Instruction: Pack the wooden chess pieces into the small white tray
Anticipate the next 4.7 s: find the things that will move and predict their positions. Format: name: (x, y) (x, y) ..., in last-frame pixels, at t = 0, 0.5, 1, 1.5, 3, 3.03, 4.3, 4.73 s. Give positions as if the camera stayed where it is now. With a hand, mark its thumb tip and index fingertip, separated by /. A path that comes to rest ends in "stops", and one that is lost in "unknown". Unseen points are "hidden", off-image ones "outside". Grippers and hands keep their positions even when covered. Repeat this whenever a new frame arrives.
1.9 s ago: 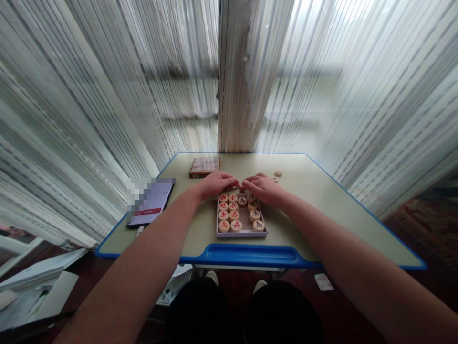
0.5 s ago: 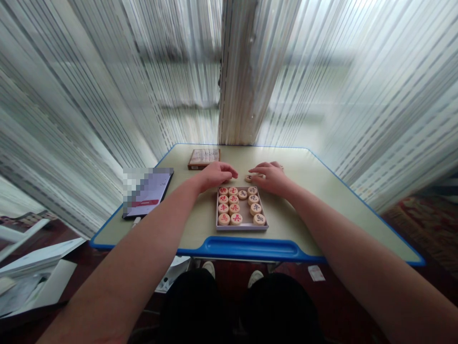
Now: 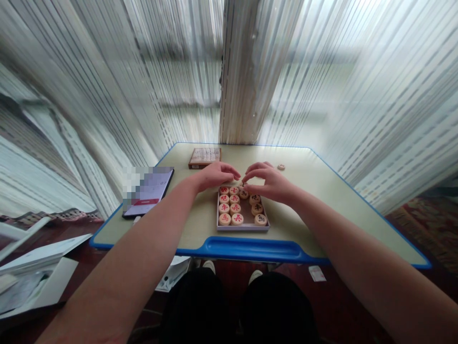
left hand: (233, 179)/(240, 179) (234, 182)/(238, 185) (227, 183)/(237, 186) (226, 182)/(236, 183) (227, 189)/(230, 187) (227, 189)/(230, 187) (233, 187)/(235, 187) (230, 187)/(235, 185)
right hand: (245, 185)/(242, 182) (245, 194)/(242, 190) (244, 194)/(241, 191) (244, 194)/(239, 188) (242, 194)/(235, 192) (242, 193)/(235, 192) (243, 192)/(239, 190) (247, 192)/(240, 190)

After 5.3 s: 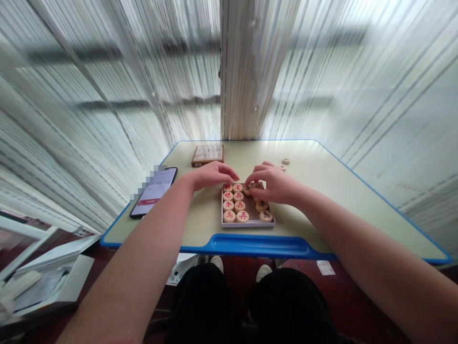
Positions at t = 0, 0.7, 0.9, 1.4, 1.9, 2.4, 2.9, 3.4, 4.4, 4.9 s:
round wooden chess piece with black character: hidden hidden hidden hidden hidden hidden (271, 172) (263, 168) (265, 158) (259, 164)
left hand: (234, 183)/(239, 181) (237, 181)/(239, 181) (236, 180)/(239, 182) (240, 169)/(240, 177) (247, 159)/(247, 175) (240, 152)/(242, 169) (246, 166)/(241, 168) (249, 163)/(244, 169) (253, 159)/(249, 165) (258, 162)/(254, 167)
right hand: (250, 189)/(245, 187) (251, 185)/(247, 186) (251, 185)/(248, 186) (272, 162)/(270, 160) (258, 180)/(264, 164) (257, 178)/(255, 171) (273, 172)/(268, 169) (265, 169)/(261, 165) (262, 161)/(263, 153) (260, 164)/(260, 159)

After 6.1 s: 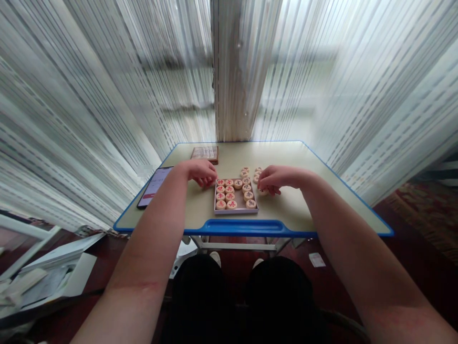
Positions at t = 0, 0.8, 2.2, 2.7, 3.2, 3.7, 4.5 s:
round wooden chess piece with black character: (261, 188) (259, 187) hidden hidden (268, 181) (252, 166) (245, 162)
left hand: (216, 181)/(216, 180) (220, 177)/(221, 177) (241, 175)/(239, 173) (241, 172)/(238, 172) (241, 171)/(238, 171) (246, 163)/(244, 168) (246, 162)/(244, 165)
right hand: (259, 189)/(262, 190) (252, 183)/(253, 184) (251, 167)/(252, 166) (252, 169)/(251, 169) (271, 186)/(264, 180) (252, 169)/(250, 164) (245, 161)/(250, 155)

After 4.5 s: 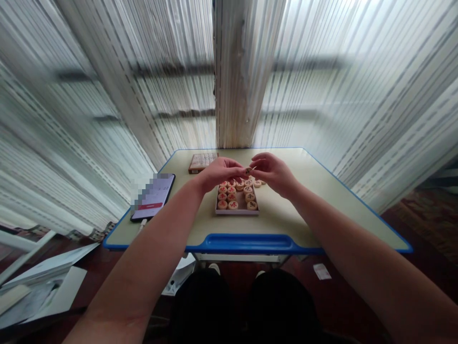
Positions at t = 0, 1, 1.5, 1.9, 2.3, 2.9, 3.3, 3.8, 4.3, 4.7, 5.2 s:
round wooden chess piece with black character: (248, 171) (240, 192) stops
left hand: (249, 171)/(247, 174) (235, 165)/(236, 164) (237, 163)/(236, 161) (236, 160)/(237, 160) (226, 168)/(233, 158) (217, 174)/(227, 163) (221, 173)/(229, 165) (224, 170)/(230, 164) (224, 169)/(230, 164) (225, 167)/(230, 163) (224, 161)/(229, 163)
right hand: (248, 171)/(253, 163) (243, 193)/(239, 187) (241, 195)/(237, 191) (239, 196)/(236, 193) (240, 196)/(237, 193) (242, 198)/(240, 193) (242, 194)/(241, 192) (242, 194)/(241, 191) (247, 184)/(241, 184) (244, 184)/(241, 184) (239, 183)/(241, 182)

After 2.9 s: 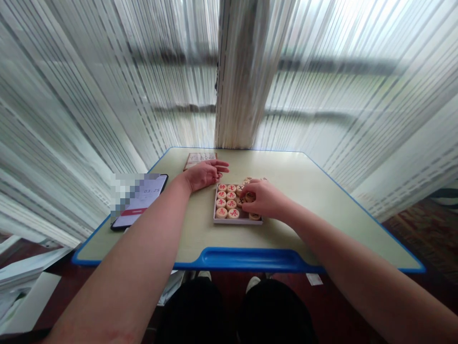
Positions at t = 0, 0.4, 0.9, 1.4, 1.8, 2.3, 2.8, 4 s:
left hand: (216, 176)/(227, 165) (220, 176)/(229, 167) (224, 172)/(230, 166) (224, 172)/(230, 166) (225, 170)/(230, 165) (224, 163)/(230, 165) (226, 163)/(230, 166) (243, 192)/(243, 190)
right hand: (243, 204)/(241, 199) (242, 201)/(242, 197) (243, 200)/(242, 196) (249, 189)/(241, 189) (245, 189)/(241, 188) (240, 188)/(241, 186) (252, 192)/(244, 193) (255, 193)/(247, 196)

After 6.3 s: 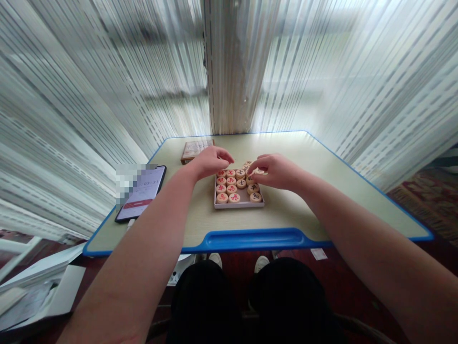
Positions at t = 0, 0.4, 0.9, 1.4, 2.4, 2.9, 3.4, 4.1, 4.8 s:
round wooden chess piece with black character: hidden hidden (258, 169) (256, 156) (250, 157) (246, 167) (241, 182) stops
round wooden chess piece: hidden hidden hidden (244, 163) (243, 159) (237, 157) stops
left hand: (224, 165)/(233, 163) (220, 163)/(229, 160) (222, 162)/(230, 162) (238, 161)/(244, 161) (248, 156)/(247, 157) (241, 153)/(239, 156) (238, 150)/(235, 156) (241, 156)/(238, 161) (239, 155)/(237, 160)
right hand: (253, 176)/(248, 176) (253, 176)/(250, 176) (259, 169)/(254, 166) (258, 162)/(252, 156) (250, 162)/(247, 154) (247, 170)/(244, 165) (239, 184)/(241, 180) (240, 183)/(240, 181) (242, 186)/(238, 174)

